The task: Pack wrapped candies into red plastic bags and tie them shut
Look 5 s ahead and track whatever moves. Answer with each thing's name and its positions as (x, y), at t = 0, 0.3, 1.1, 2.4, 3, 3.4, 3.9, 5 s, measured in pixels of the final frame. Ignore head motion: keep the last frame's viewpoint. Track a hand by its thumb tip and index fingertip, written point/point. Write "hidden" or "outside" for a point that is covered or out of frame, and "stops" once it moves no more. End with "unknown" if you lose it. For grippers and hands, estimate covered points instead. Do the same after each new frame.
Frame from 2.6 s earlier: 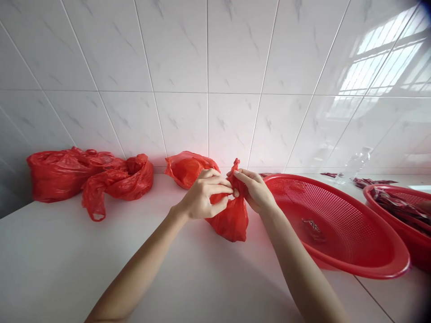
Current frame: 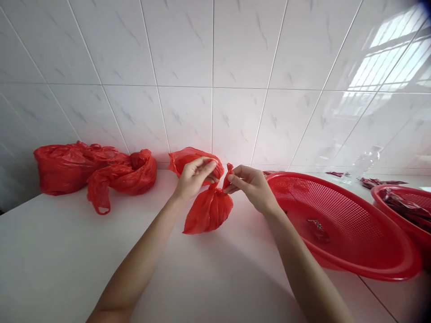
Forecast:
red plastic bag with long handles: (209, 207) (221, 219) (214, 205) (227, 198) (226, 198) (223, 214) (218, 211) (216, 208)
left hand: (215, 163)/(217, 166) (226, 171)/(226, 178) (202, 154)/(204, 155) (232, 196)/(227, 196) (228, 197)/(220, 197) (224, 179)/(226, 182) (220, 194)/(219, 190) (220, 182)/(216, 188)
right hand: (229, 174)/(231, 181) (222, 182)/(226, 183) (209, 202)/(214, 195) (228, 173)/(227, 180) (225, 175)/(226, 183) (217, 192)/(221, 199) (218, 194)/(221, 194) (222, 199)/(217, 198)

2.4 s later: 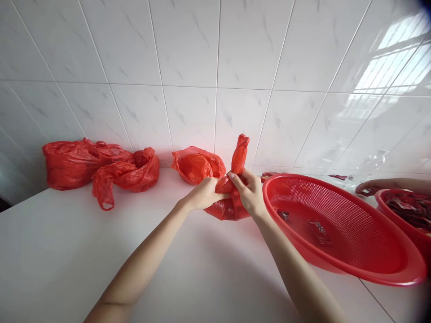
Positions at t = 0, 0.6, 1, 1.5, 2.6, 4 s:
red plastic bag with long handles: (229, 197) (228, 197) (224, 212) (219, 209) (217, 207) (219, 204)
left hand: (234, 196)/(229, 195) (230, 196)/(222, 196) (227, 178)/(229, 181) (222, 193)/(222, 189) (222, 181)/(218, 187) (228, 182)/(227, 184)
right hand: (230, 173)/(230, 180) (228, 174)/(228, 182) (219, 190)/(223, 198) (220, 193)/(223, 193) (224, 198)/(219, 197) (222, 183)/(225, 188)

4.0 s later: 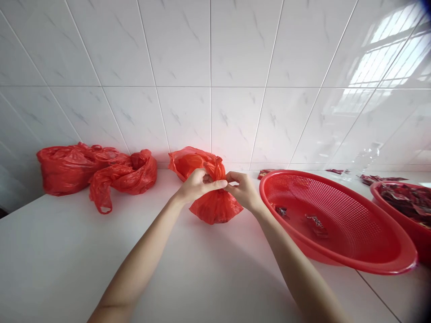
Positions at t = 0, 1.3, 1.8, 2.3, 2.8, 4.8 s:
red plastic bag with long handles: (216, 203) (190, 179) (139, 192) (32, 221) stops
red plastic bag: hidden hidden hidden hidden (195, 168) (229, 200)
left hand: (225, 180)/(223, 182) (173, 151)/(179, 160) unknown
right hand: (219, 182)/(222, 186) (235, 175)/(233, 169) (279, 161)/(275, 160) (278, 165)/(273, 164) (265, 176)/(257, 175) (240, 171)/(247, 183)

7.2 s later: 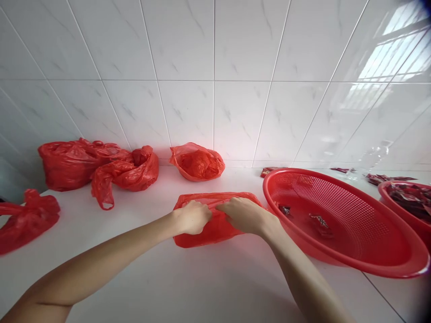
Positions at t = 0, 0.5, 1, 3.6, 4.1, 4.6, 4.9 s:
handful of wrapped candies: (321, 224) (321, 224) (321, 224) hidden (277, 202) (274, 187) (216, 207)
left hand: (198, 221)/(199, 229) (199, 218)/(201, 221) (191, 228)/(182, 231) unknown
right hand: (234, 214)/(227, 223) (234, 213)/(229, 213) (247, 217)/(239, 214) unknown

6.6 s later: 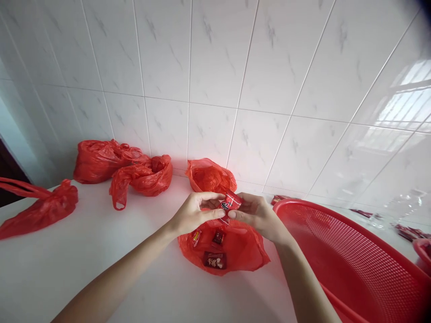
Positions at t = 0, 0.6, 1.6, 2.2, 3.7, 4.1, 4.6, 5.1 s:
red candy packet with black label: (229, 205) (226, 208) (233, 203) (231, 221) (223, 243) (213, 247) stops
left hand: (228, 212)/(231, 200) (228, 208)/(233, 204) (226, 205)/(229, 195) (225, 211)/(230, 209) (212, 271)/(221, 251) (201, 240)/(201, 237) (198, 232)/(202, 237) (213, 223)/(220, 220)
right hand: (232, 215)/(228, 207) (226, 221)/(223, 211) (235, 204)/(237, 191) (258, 215)/(255, 194) (236, 252)/(234, 250) (237, 252)/(234, 252) (238, 238)/(230, 238) (232, 234)/(230, 237)

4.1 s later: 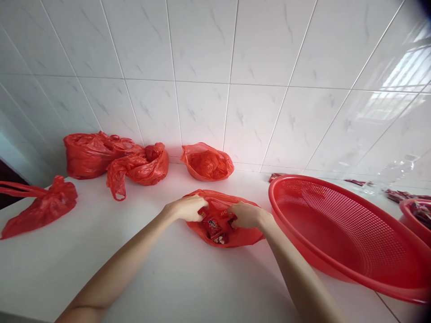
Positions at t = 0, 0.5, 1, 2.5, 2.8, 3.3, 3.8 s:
small red and gold wrapped candy: hidden hidden (210, 199) (227, 194) (228, 197) (225, 197) (220, 205)
left hand: (201, 220)/(201, 217) (198, 214)/(203, 217) (211, 204)/(219, 200) (227, 196)/(231, 198) (227, 198)/(229, 204) (224, 200)/(223, 205) unknown
right hand: (236, 227)/(233, 227) (237, 215)/(229, 216) (231, 212)/(229, 215) (235, 195)/(240, 203) (235, 198)/(239, 206) (234, 198)/(241, 209) (230, 204)/(231, 212)

